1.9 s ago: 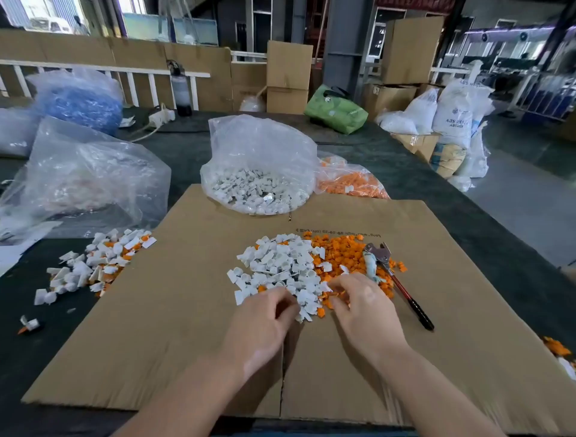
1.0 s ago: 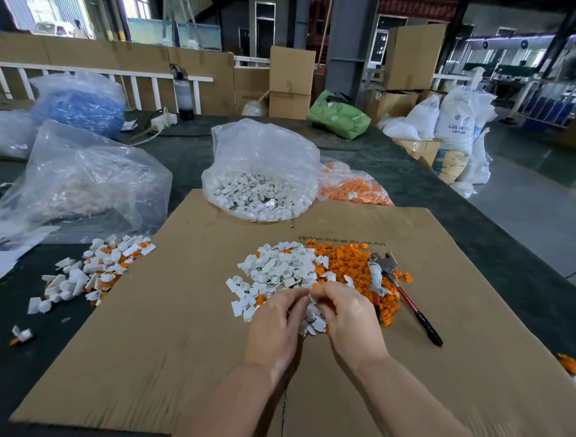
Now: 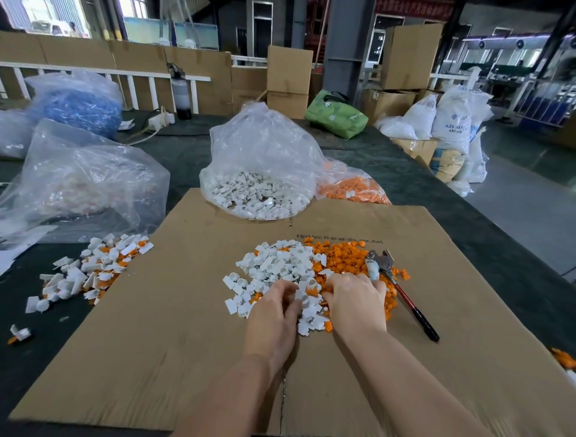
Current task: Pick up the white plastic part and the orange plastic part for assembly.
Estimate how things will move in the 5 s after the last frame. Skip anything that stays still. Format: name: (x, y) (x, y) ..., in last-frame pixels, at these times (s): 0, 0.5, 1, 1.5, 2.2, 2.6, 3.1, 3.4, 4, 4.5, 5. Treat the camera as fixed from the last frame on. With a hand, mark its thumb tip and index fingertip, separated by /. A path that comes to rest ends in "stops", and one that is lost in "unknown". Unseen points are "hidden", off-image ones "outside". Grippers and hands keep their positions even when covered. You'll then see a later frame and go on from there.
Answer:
right hand: (335, 287)/(327, 285) (337, 285)/(329, 279) (326, 277)/(328, 280) (332, 279)/(329, 273) (317, 293)/(311, 289) (305, 297)/(309, 304) (301, 303)/(304, 301) (302, 305)/(299, 285) (304, 303)/(296, 286) (368, 287)/(401, 276) (376, 282)/(395, 289)

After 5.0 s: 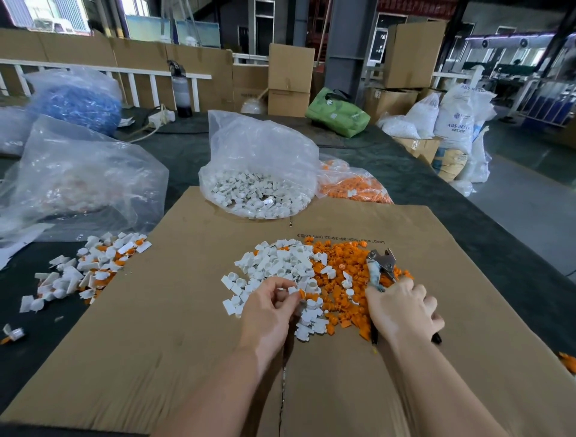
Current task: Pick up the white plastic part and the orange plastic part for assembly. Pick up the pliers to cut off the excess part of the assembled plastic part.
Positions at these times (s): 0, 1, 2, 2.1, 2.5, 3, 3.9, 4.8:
pliers with red and black handles: (382, 275) (382, 273) (322, 293) (321, 291) (319, 293) (318, 295) (355, 274) (365, 282)
white plastic part: (292, 290) (294, 290) (282, 265) (281, 266) (279, 271) (280, 272) (291, 286) (292, 291)
left hand: (297, 289)/(298, 285) (298, 290)/(299, 285) (284, 268)/(282, 263) (282, 268)/(281, 264) (282, 274)/(281, 270) (281, 275)/(282, 269) (281, 284)/(291, 280) (299, 301)/(297, 285)
right hand: (378, 283)/(397, 290) (377, 288)/(397, 289) (326, 312)/(327, 318) (322, 310)/(323, 315) (317, 302)/(329, 310) (309, 306)/(318, 302) (346, 278)/(370, 256) (308, 300)/(306, 293)

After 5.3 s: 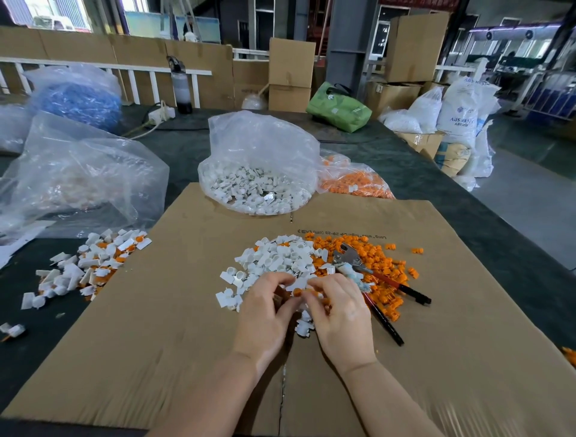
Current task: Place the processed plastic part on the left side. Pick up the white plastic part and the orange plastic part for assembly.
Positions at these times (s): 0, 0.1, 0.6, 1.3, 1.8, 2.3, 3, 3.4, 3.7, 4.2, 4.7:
white plastic part: (292, 287) (279, 278) (193, 271) (179, 273) stops
orange plastic part: (297, 292) (284, 284) (192, 276) (174, 268) stops
left hand: (301, 293)/(297, 280) (289, 284)/(284, 273) (190, 275)/(186, 257) (315, 310)/(307, 300) (304, 299)/(299, 299) (302, 295)/(300, 295) (303, 287)/(302, 288) (296, 281)/(298, 272) (294, 284)/(298, 280) (298, 287)/(303, 283) (293, 290)/(297, 281)
right hand: (308, 291)/(310, 287) (319, 288)/(319, 285) (337, 298)/(331, 291) (319, 283)/(316, 282) (319, 286)/(314, 282) (317, 289)/(313, 283) (324, 287)/(319, 283) (316, 285)/(312, 276) (309, 287)/(313, 294) (308, 293)/(317, 306) (303, 289)/(309, 292)

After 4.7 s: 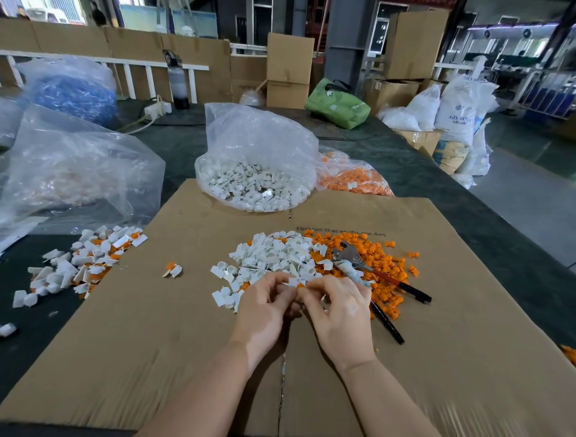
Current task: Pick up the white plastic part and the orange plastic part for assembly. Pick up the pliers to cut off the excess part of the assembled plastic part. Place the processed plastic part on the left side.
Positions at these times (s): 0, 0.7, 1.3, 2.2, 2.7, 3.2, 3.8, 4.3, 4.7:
pliers with red and black handles: (366, 276) (366, 276) (358, 272) (323, 275) (312, 279) (314, 278) (353, 273) (349, 258) (363, 275)
white plastic part: (293, 283) (291, 283) (292, 280) (279, 257) (268, 252) (270, 254) (284, 275) (296, 286) (299, 289)
orange plastic part: (301, 287) (300, 288) (300, 285) (287, 257) hidden hidden (287, 283) (295, 293) (297, 297)
left hand: (292, 289)/(296, 279) (293, 287)/(299, 277) (295, 282)/(298, 273) (284, 256)/(282, 252) (270, 252)/(271, 251) (273, 253)/(273, 250) (279, 272)/(287, 262) (292, 277)/(299, 277) (303, 307)/(309, 280)
right hand: (303, 288)/(308, 291) (300, 293)/(299, 281) (369, 280)/(393, 260) (326, 280)/(339, 301) (318, 288)/(318, 307) (310, 274)/(322, 300) (346, 275)/(365, 273) (336, 290)/(348, 266) (308, 296)/(307, 300)

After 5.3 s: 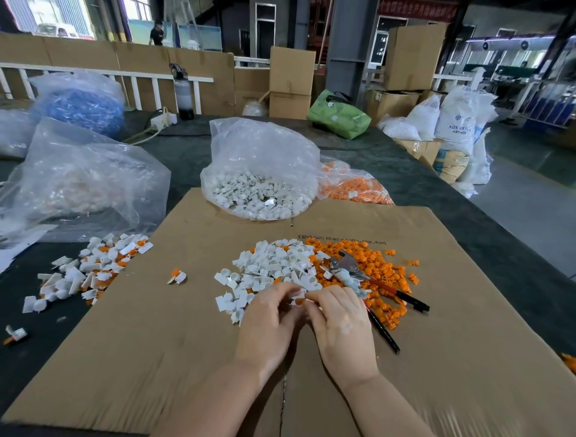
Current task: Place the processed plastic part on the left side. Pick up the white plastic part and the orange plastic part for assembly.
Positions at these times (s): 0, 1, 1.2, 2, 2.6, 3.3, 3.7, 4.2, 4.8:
white plastic part: (298, 295) (178, 283) stops
orange plastic part: (299, 301) (178, 277) stops
white plastic part: hidden hidden hidden (310, 304) (307, 299) (304, 297) (297, 295) (300, 297) (304, 298)
left hand: (304, 302)/(308, 288) (291, 289)/(294, 281) (340, 320)/(335, 299) (309, 302)/(308, 299) (300, 292)/(309, 288) (301, 295)/(305, 295) (298, 290)/(301, 294) (304, 298)/(303, 289) (304, 297)/(309, 297)
right hand: (310, 303)/(308, 303) (362, 294)/(354, 286) (392, 295)/(373, 287) (389, 293)/(378, 292) (311, 296)/(307, 277) (317, 299)/(312, 295) (308, 299)/(312, 305) (308, 307)/(317, 314) (308, 301)/(316, 313)

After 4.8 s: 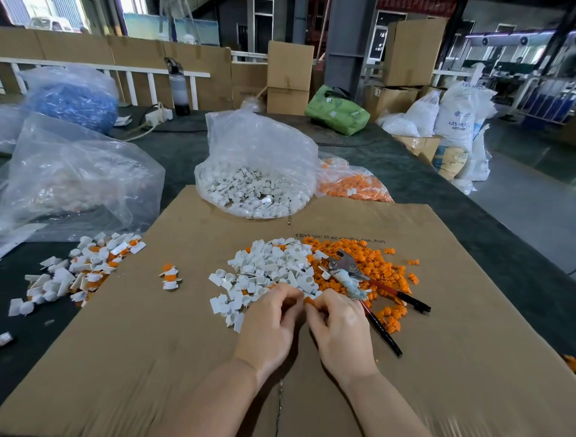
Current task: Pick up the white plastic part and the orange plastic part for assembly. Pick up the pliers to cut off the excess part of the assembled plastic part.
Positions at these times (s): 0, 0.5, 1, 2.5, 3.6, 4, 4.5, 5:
pliers with red and black handles: (364, 286) (364, 286) (364, 286) (364, 286) (358, 273) (315, 287) (311, 285) (340, 280)
white plastic part: (301, 300) (293, 295) (292, 295) (291, 294) (287, 278) (269, 256) (269, 259) (274, 272)
orange plastic part: (307, 301) (300, 298) (301, 297) (300, 298) (296, 281) (292, 279) (287, 277) (283, 274)
left hand: (301, 299)/(307, 299) (292, 295)/(300, 289) (298, 294)/(300, 291) (296, 294)/(297, 290) (294, 278)/(294, 276) (271, 257)/(276, 258) (273, 256)/(274, 258) (277, 270)/(279, 267)
right hand: (305, 303)/(313, 315) (301, 303)/(299, 284) (305, 302)/(297, 287) (309, 299)/(307, 288) (351, 276)/(366, 276) (313, 293)/(317, 313) (302, 285)/(316, 309) (326, 279)/(341, 287)

